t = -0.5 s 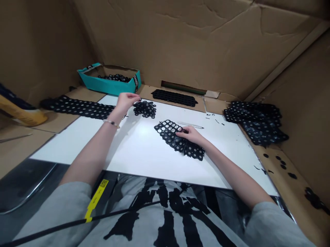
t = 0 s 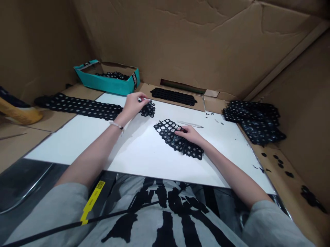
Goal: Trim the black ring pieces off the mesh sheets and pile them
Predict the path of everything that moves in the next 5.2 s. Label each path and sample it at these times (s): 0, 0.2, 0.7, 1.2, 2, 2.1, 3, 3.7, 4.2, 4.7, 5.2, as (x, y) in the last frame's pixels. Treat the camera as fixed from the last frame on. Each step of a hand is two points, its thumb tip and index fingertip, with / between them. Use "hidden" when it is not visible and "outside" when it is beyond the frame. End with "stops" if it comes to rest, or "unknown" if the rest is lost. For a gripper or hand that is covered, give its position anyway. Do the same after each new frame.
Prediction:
black ring mesh sheet: (178, 139) (180, 143) (178, 138) (177, 139) (175, 139) (176, 137) (179, 141) (175, 135) (175, 133) (173, 132) (176, 134)
left hand: (152, 102)/(149, 102) (173, 129)/(172, 125) (164, 115)/(163, 119) (153, 104)/(153, 102) (152, 102)/(153, 102) (142, 98)/(143, 97) (178, 130)/(178, 128) (150, 100)/(150, 101) (174, 123)/(173, 124) (141, 100)/(140, 100) (176, 130)/(176, 127)

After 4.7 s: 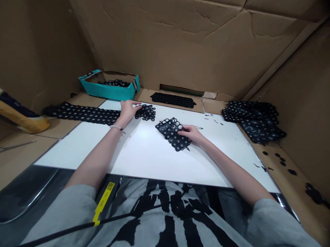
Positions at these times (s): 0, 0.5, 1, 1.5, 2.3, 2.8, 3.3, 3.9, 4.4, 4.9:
left hand: (142, 104)/(141, 105) (177, 132)/(176, 129) (145, 103)/(144, 104) (161, 114)/(160, 112) (175, 127)/(173, 126) (144, 101)/(142, 105) (176, 131)/(174, 127) (149, 107)/(149, 109) (174, 129)/(173, 124) (177, 132)/(176, 128)

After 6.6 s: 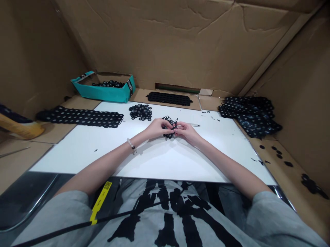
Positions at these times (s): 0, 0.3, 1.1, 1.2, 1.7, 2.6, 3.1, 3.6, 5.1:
left hand: (173, 132)/(172, 130) (172, 130)/(173, 130) (144, 108)/(145, 107) (155, 113)/(155, 112) (173, 131)/(171, 131) (157, 116)/(157, 114) (167, 124)/(167, 125) (143, 107)/(142, 108) (148, 111)/(149, 112)
right hand: (173, 130)/(173, 126) (173, 131)/(174, 127) (175, 133)/(179, 128) (175, 133)/(180, 128) (173, 133)/(178, 129) (178, 134)/(178, 123) (175, 133)/(175, 124) (176, 129)/(173, 126) (179, 132)/(181, 125)

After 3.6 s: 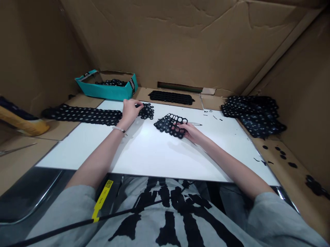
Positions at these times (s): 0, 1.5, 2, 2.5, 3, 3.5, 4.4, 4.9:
black ring mesh sheet: (171, 126) (172, 127) (172, 126) (176, 127) (172, 127) (178, 127) (173, 126) (176, 126)
left hand: (144, 105)/(144, 106) (150, 110)/(150, 111) (154, 119)/(154, 120) (174, 128)/(171, 127) (153, 112)/(151, 111) (172, 128)/(170, 124) (158, 114)/(160, 112) (169, 125)/(168, 122)
right hand: (177, 128)/(175, 125) (180, 130)/(183, 124) (180, 130)/(182, 123) (177, 131)/(179, 122) (180, 131)/(181, 124) (176, 127)/(183, 126) (177, 128)/(179, 125) (178, 127)/(179, 127)

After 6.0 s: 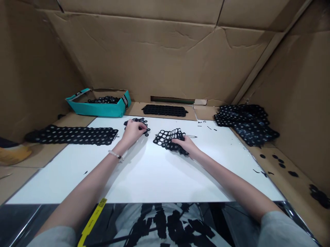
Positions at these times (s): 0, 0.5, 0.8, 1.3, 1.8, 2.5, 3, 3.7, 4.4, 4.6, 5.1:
left hand: (145, 129)/(146, 129) (172, 146)/(168, 144) (155, 129)/(156, 132) (160, 137)/(158, 135) (148, 128)/(150, 129) (170, 146)/(169, 145) (146, 130)/(148, 129) (170, 144)/(168, 142) (167, 139)/(165, 139) (148, 124)/(148, 124) (164, 143)/(161, 143)

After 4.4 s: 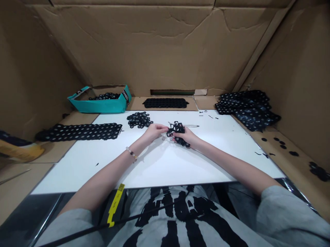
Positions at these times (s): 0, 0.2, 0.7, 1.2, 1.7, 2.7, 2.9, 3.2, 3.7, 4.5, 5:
left hand: (169, 129)/(168, 129) (150, 116)/(149, 117) (167, 133)/(164, 133) (170, 133)/(166, 134) (165, 127)/(164, 129) (173, 135)/(171, 132) (167, 125)/(165, 125) (144, 116)/(145, 117) (173, 135)/(171, 131) unknown
right hand: (171, 135)/(173, 130) (173, 134)/(177, 131) (173, 132)/(176, 130) (172, 129)/(176, 128) (172, 133)/(176, 127) stops

